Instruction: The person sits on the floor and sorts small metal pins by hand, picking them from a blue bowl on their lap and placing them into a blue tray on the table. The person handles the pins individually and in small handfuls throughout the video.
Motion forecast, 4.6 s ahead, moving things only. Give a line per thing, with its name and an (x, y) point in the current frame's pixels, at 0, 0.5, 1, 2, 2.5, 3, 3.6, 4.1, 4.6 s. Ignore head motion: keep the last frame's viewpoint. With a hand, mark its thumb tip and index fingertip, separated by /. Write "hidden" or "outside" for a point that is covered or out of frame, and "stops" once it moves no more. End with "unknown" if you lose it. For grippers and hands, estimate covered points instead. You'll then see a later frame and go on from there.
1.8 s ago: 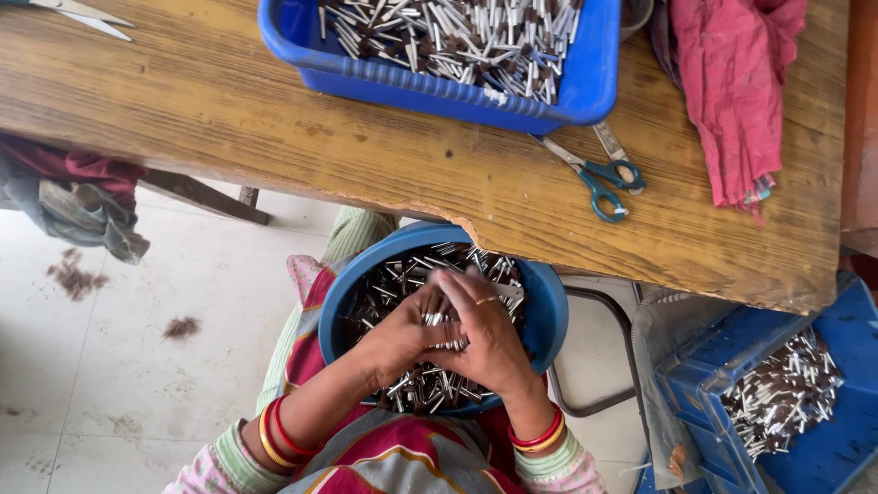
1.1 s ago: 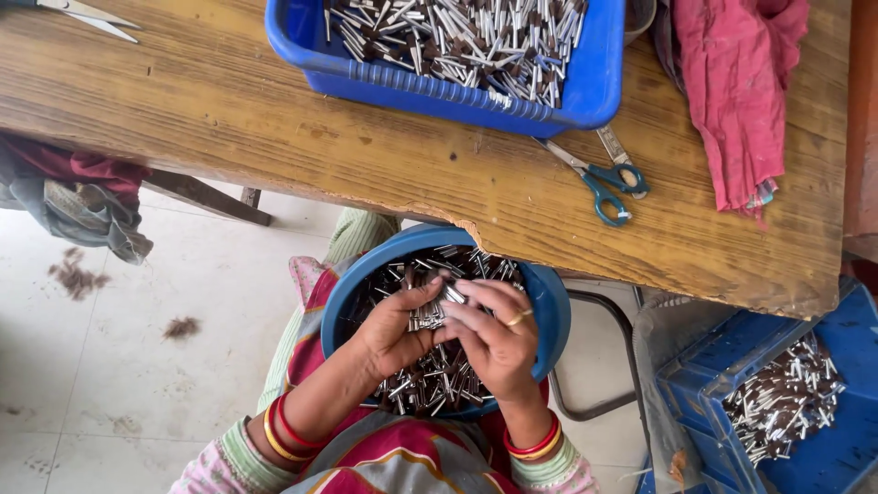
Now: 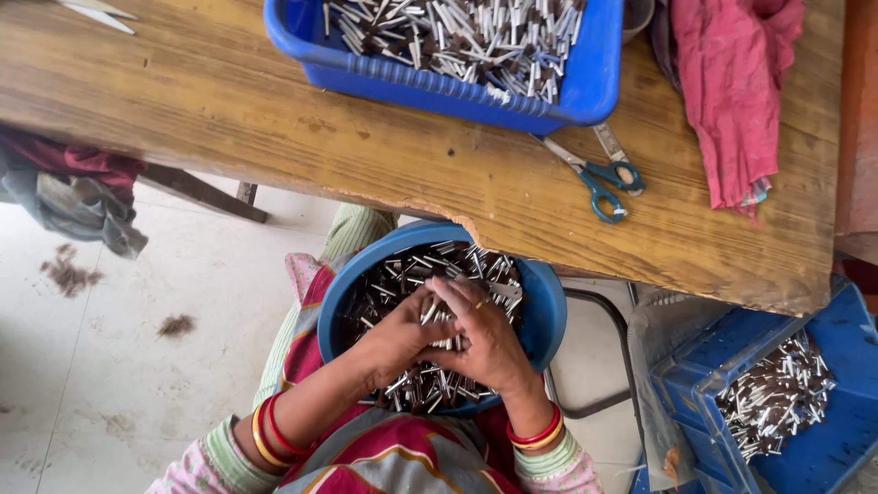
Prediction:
first bunch of metal pins with brown bristles: (438, 321) (431, 352) (433, 344) (490, 335) (453, 332) (431, 353) (401, 380) (395, 316) (394, 319)
small grey comb: (503, 292) (503, 292) (503, 292) (503, 292) (503, 292) (503, 292) (503, 292) (460, 283) (424, 340)
left hand: (455, 322)/(455, 288) (437, 345)/(443, 310) (446, 349)/(447, 291) unknown
right hand: (422, 353)/(436, 279) (406, 383)/(412, 299) (410, 381)/(421, 302) (485, 314)/(484, 335) (447, 323)/(456, 324) (452, 304)/(464, 288) (404, 363)/(396, 324) (461, 304)/(462, 290) (453, 320)/(449, 318)

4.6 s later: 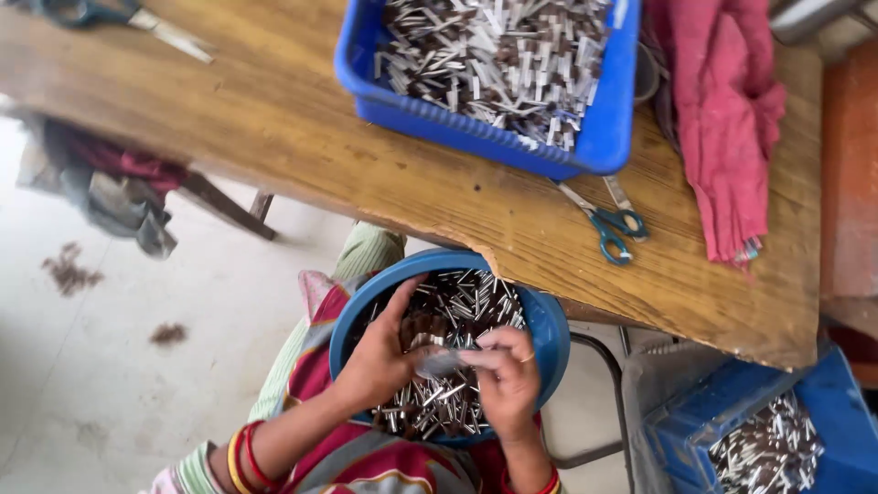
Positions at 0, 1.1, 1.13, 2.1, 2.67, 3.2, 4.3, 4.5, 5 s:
first bunch of metal pins with brown bristles: (424, 338) (444, 336) (450, 350) (444, 387) (431, 387) (423, 350) (450, 362) (447, 346) (439, 337)
small grey comb: (444, 362) (450, 350) (459, 331) (476, 321) (476, 321) (473, 314) (470, 336) (454, 332) (451, 355)
left hand: (448, 372)/(441, 277) (463, 360)/(450, 282) (467, 368)/(460, 290) (445, 374)/(454, 353) (447, 379)/(455, 333) (435, 347)/(442, 310) (466, 385)/(456, 287) (459, 367)/(441, 278) (467, 364)/(445, 271)
right hand: (476, 344)/(473, 341) (480, 347)/(472, 334) (480, 349)/(470, 328) (421, 407)/(446, 333) (411, 410)/(416, 339) (477, 332)/(476, 320) (474, 340)/(467, 326) (484, 341)/(472, 333) (485, 344)/(477, 337)

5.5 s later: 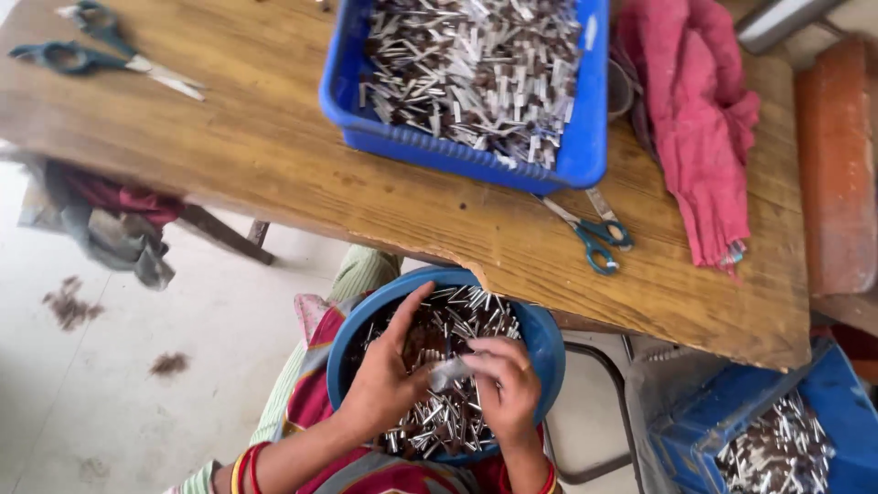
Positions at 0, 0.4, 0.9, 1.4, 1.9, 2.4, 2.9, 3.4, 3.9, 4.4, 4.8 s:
first bunch of metal pins with brown bristles: (428, 350) (439, 362) (439, 358) (441, 393) (414, 402) (413, 354) (425, 362) (434, 365) (445, 403) (454, 377) (479, 353)
small grey comb: (451, 370) (456, 331) (448, 356) (519, 344) (519, 344) (440, 381) (443, 363) (462, 349) (427, 338) stops
left hand: (455, 376)/(434, 285) (454, 385)/(441, 296) (462, 386)/(440, 291) (444, 379)/(453, 373) (425, 391)/(435, 357) (432, 368)/(436, 325) (455, 396)/(437, 303) (454, 392)/(447, 304) (448, 375)/(455, 358) (451, 404)/(451, 316) (428, 384)/(455, 345)
right hand: (471, 351)/(468, 342) (471, 346)/(461, 333) (477, 353)/(464, 345) (432, 420)/(434, 356) (428, 404)/(433, 363) (471, 365)/(464, 358) (466, 359)/(460, 350) (463, 354)/(458, 345) (421, 433)/(421, 371) (425, 399)/(451, 368) (492, 321)/(493, 337)

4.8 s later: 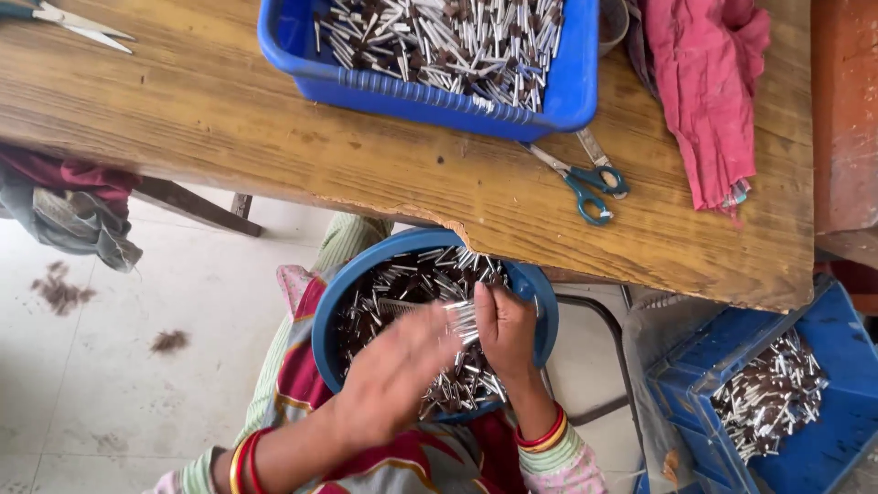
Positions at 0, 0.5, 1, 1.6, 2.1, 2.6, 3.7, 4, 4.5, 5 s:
first bunch of metal pins with brown bristles: (469, 321) (432, 373) (398, 355) (408, 328) (407, 332) (411, 334) (425, 343) (445, 359) (547, 426) hidden
small grey comb: (409, 306) (409, 306) (435, 315) (425, 344) (429, 352) (429, 318) (456, 341) (458, 316) (453, 299) (449, 283)
left hand: (414, 357)/(441, 316) (448, 397)/(457, 344) (411, 345)/(417, 316) (430, 359)/(410, 267) (431, 360)/(409, 267) (438, 365)/(413, 264) (452, 374)/(438, 280) (470, 394)/(458, 286) (578, 438)/(581, 406) (698, 453)/(738, 405)
right hand: (481, 288)/(483, 304) (410, 385)/(418, 342) (442, 326)/(440, 305) (459, 328)/(454, 324) (458, 330)/(449, 324) (453, 325)/(445, 318) (471, 336)/(469, 332) (461, 321)/(457, 315) (493, 407)/(502, 383) (531, 349)/(538, 337)

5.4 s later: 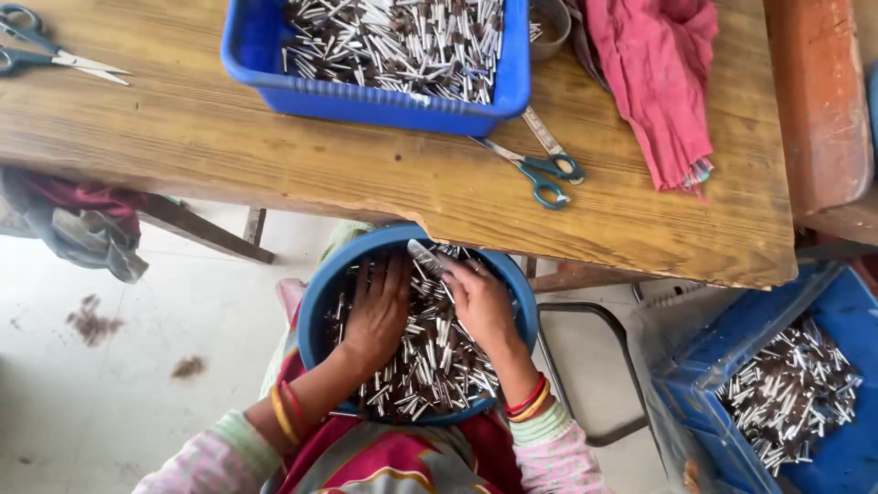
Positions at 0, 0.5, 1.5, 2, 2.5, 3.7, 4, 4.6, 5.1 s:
second bunch of metal pins with brown bristles: hidden hidden hidden (426, 309) hidden (416, 320) stops
small grey comb: (429, 261) (391, 273) hidden hidden hidden hidden hidden hidden hidden
left hand: (400, 303)/(407, 260) (422, 325)/(420, 296) unknown
right hand: (449, 276)/(441, 255) (407, 318)/(411, 273) (420, 301)/(417, 278) (435, 299)/(424, 290) (409, 319)/(395, 281) (409, 324)/(414, 275) (391, 354)/(406, 262) (424, 306)/(417, 288) (390, 354)/(394, 284)

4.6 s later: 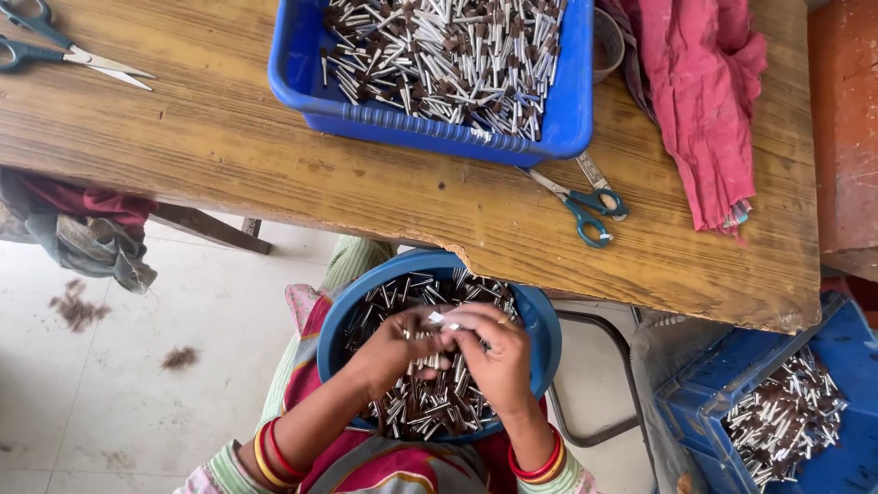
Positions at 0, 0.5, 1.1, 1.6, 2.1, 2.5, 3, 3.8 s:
second bunch of metal pins with brown bristles: (428, 344) (436, 348) (440, 347) (435, 366) (450, 359) (487, 321) (439, 391) (426, 319)
small teal-handled scissors: (569, 198) (569, 198) (569, 198) (569, 198) (569, 198) (569, 198) (569, 198) (498, 346)
left hand: (446, 339)/(450, 317) (444, 329)/(451, 303) (454, 364)/(445, 291) (445, 361)/(454, 322) (451, 385)/(447, 359) (409, 354)/(437, 315) (457, 413)/(474, 391) (422, 289)/(436, 288)
right hand: (447, 334)/(443, 317) (413, 387)/(424, 317) (425, 369)/(428, 304) (415, 394)/(422, 318) (454, 346)/(458, 350) (509, 294)/(500, 313) (435, 360)/(452, 361) (515, 352)/(499, 330)

